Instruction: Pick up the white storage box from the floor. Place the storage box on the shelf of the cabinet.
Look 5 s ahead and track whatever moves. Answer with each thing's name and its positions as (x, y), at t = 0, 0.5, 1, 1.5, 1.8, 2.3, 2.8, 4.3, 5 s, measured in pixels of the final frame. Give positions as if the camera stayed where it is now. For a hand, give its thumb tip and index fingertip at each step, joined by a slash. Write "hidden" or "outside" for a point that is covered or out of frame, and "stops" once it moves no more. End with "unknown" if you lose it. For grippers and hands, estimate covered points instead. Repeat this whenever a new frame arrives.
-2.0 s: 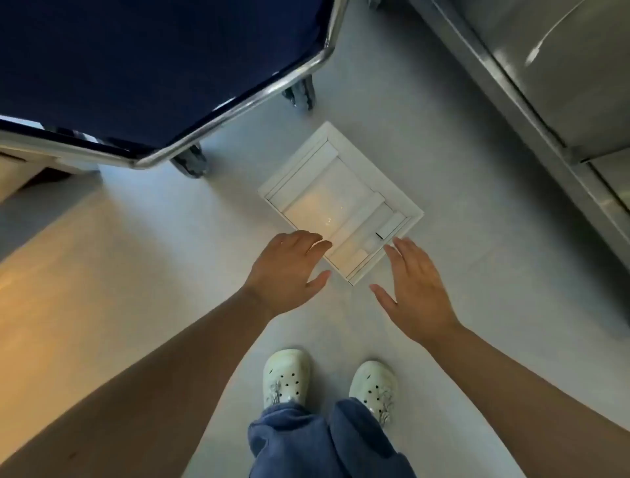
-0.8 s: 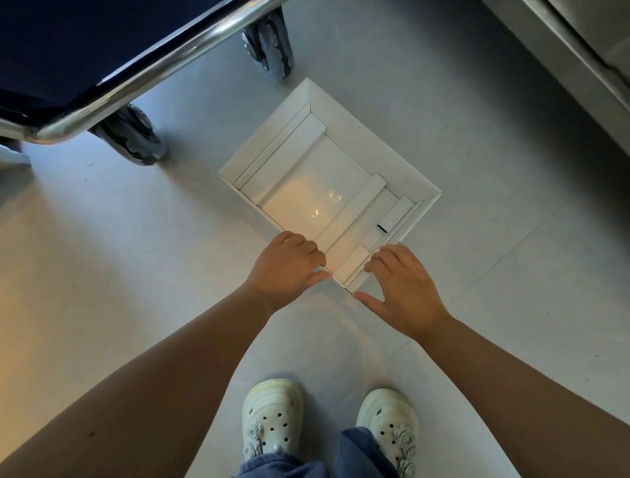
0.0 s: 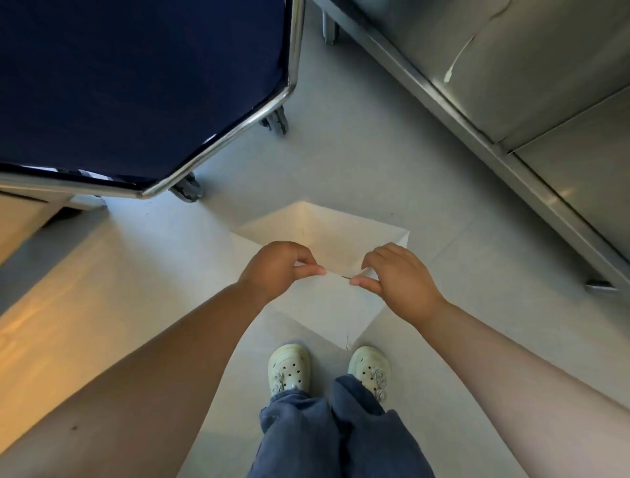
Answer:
white cardboard storage box: (325, 266) (356, 241) hidden hidden hidden hidden hidden hidden hidden
left hand: (324, 270)/(313, 270) (365, 300)/(313, 238) unknown
right hand: (350, 280)/(370, 272) (477, 338)/(513, 274) unknown

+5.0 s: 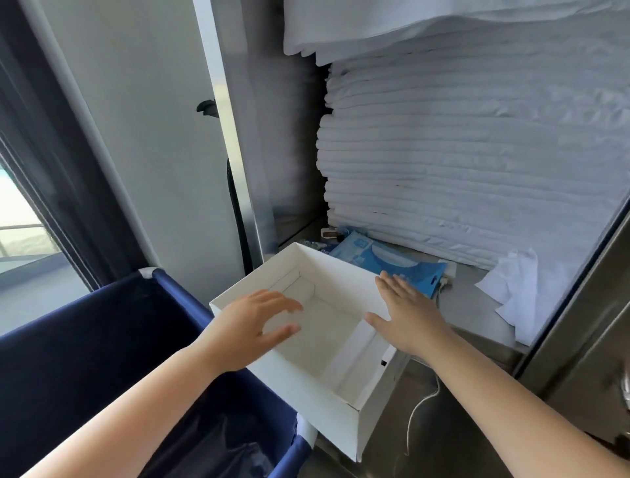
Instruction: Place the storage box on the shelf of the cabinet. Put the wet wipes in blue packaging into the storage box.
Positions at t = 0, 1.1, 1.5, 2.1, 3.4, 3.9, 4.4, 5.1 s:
white cardboard storage box: (321, 340) (321, 328) (319, 325) (337, 326) (345, 314) (345, 314) (345, 319) (347, 327)
light blue face mask pack: (386, 262) (386, 262) (386, 262) (386, 262) (380, 262) (382, 264) (385, 257) (402, 233)
left hand: (301, 321)/(305, 305) (300, 256)/(310, 246) (301, 264)/(312, 246) (314, 255)/(323, 246) (319, 261)/(325, 247) stops
right hand: (364, 308)/(378, 269) (370, 300)/(376, 262) (367, 298)/(374, 270) (382, 290)/(389, 267) (365, 273)/(372, 240) (367, 276)/(375, 242) (370, 268)/(373, 239) (388, 249)/(383, 207)

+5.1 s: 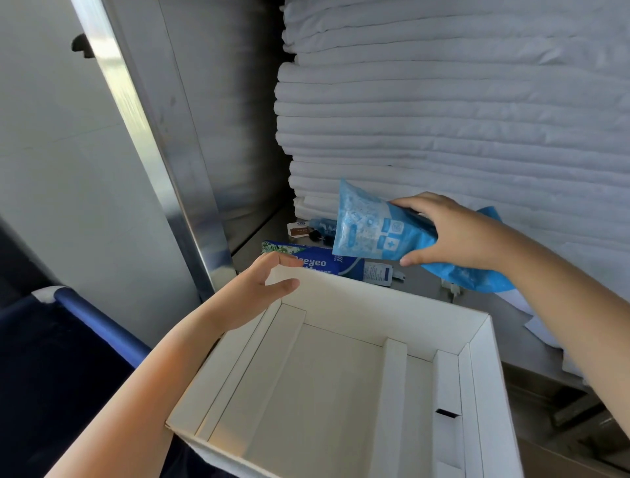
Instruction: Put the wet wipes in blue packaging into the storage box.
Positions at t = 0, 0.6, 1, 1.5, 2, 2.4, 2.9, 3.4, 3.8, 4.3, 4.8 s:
white cardboard storage box: (349, 384) (354, 408) (365, 410) (366, 408) (366, 404) (366, 402) (364, 399) (364, 397) (364, 397) (363, 397) (361, 384)
light blue face mask pack: (413, 238) (402, 323) (384, 343) (350, 382) (330, 386) (329, 390) (323, 403) (322, 402) (320, 402) (319, 405) (329, 367)
right hand: (397, 262)/(384, 201) (399, 362)/(348, 300) (381, 380)/(324, 343) (364, 390)/(305, 371) (345, 393)/(302, 349) (340, 385)/(312, 330) (347, 417)/(304, 360) (344, 393)/(334, 344) (340, 400)/(313, 348) (340, 393)/(313, 339) (344, 329)/(315, 314)

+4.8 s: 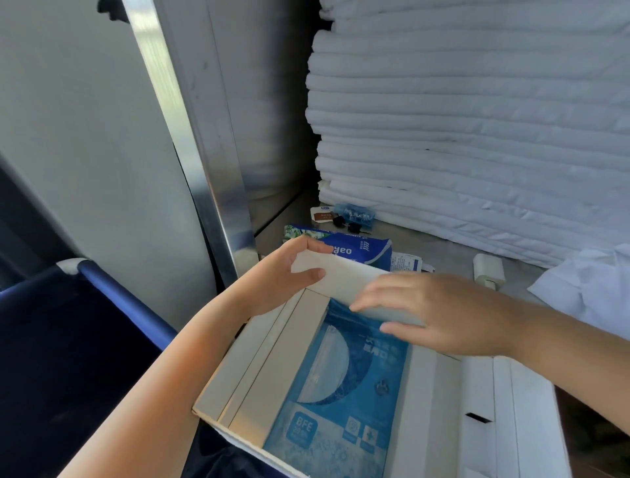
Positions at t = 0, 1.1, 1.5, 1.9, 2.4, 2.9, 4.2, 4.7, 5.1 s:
white cardboard storage box: (389, 379) (363, 343) (363, 344) (364, 342) (364, 343) (380, 351) (399, 409) (397, 401) (395, 403)
dark blue Deeyeo wet wipes pack: (345, 248) (332, 249) (342, 246) (342, 246) (346, 243) (367, 230) (356, 390) (344, 409) (333, 410)
right hand: (377, 322)/(346, 304) (341, 268)/(339, 236) (345, 265)/(343, 229) (339, 274)/(342, 242) (338, 271)/(337, 233) (369, 255)/(360, 204) (394, 412)/(344, 342) (373, 399)/(318, 375) (362, 415)/(308, 364)

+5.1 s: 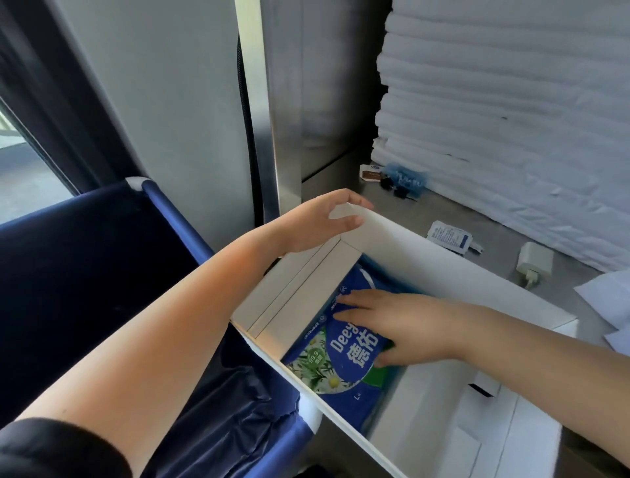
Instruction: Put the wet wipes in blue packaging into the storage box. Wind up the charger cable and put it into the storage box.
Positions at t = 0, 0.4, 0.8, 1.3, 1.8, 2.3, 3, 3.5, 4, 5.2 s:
white cardboard storage box: (404, 355) (395, 347) (396, 346) (397, 340) (400, 327) (400, 323) (409, 324) (411, 322) (412, 318) (377, 214)
dark blue Deeyeo wet wipes pack: (346, 345) (341, 343) (343, 334) (344, 339) (407, 303) (407, 303) (407, 303) (407, 303) (407, 303) hidden
white charger with cable: (534, 261) (534, 261) (534, 261) (534, 261) (534, 261) (534, 261) (534, 261) (534, 257) (563, 204) (495, 105)
left hand: (364, 216)/(373, 205) (362, 212)/(369, 210) (360, 208)/(369, 207) (364, 209)/(373, 208) (367, 206)/(378, 208) (368, 208)/(377, 208) (381, 211)/(384, 216) (381, 211)/(386, 217) (382, 213)/(387, 217) (485, 108)/(481, 106)
right hand: (370, 359)/(330, 306) (342, 397)/(331, 310) (349, 388)/(340, 297) (334, 385)/(338, 292) (370, 266)/(372, 259) (416, 237)/(418, 239) (499, 231)/(512, 217) (508, 268)/(538, 252) (555, 226)/(573, 181) (482, 143)/(513, 85)

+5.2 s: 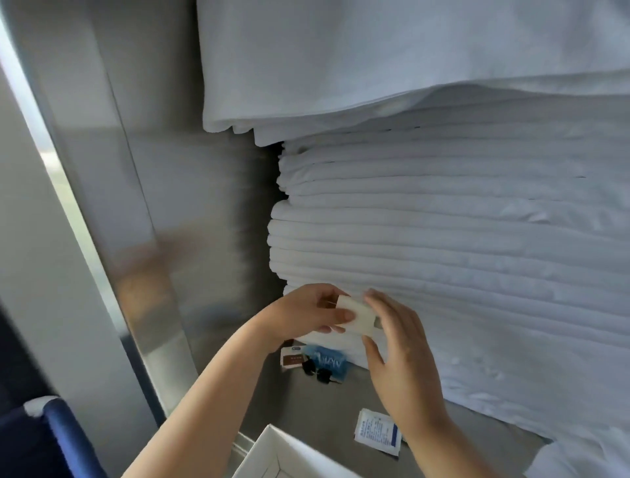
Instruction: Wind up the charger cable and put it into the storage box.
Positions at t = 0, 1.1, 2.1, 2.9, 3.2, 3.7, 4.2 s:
white charger with cable: (356, 314) (244, 215) (302, 267) (287, 258) (301, 269) (315, 288) (301, 271)
left hand: (353, 312)/(353, 306) (241, 222)/(244, 218) (304, 266)/(319, 257) (287, 256)/(284, 249) (304, 264)/(303, 255) (310, 274)/(327, 273) (291, 266)/(313, 264)
right hand: (364, 341)/(365, 295) (332, 269)/(330, 249) (339, 262)/(338, 261) (341, 316)/(328, 308) (352, 269)/(343, 265) (362, 262)/(361, 260) (342, 278)/(345, 278)

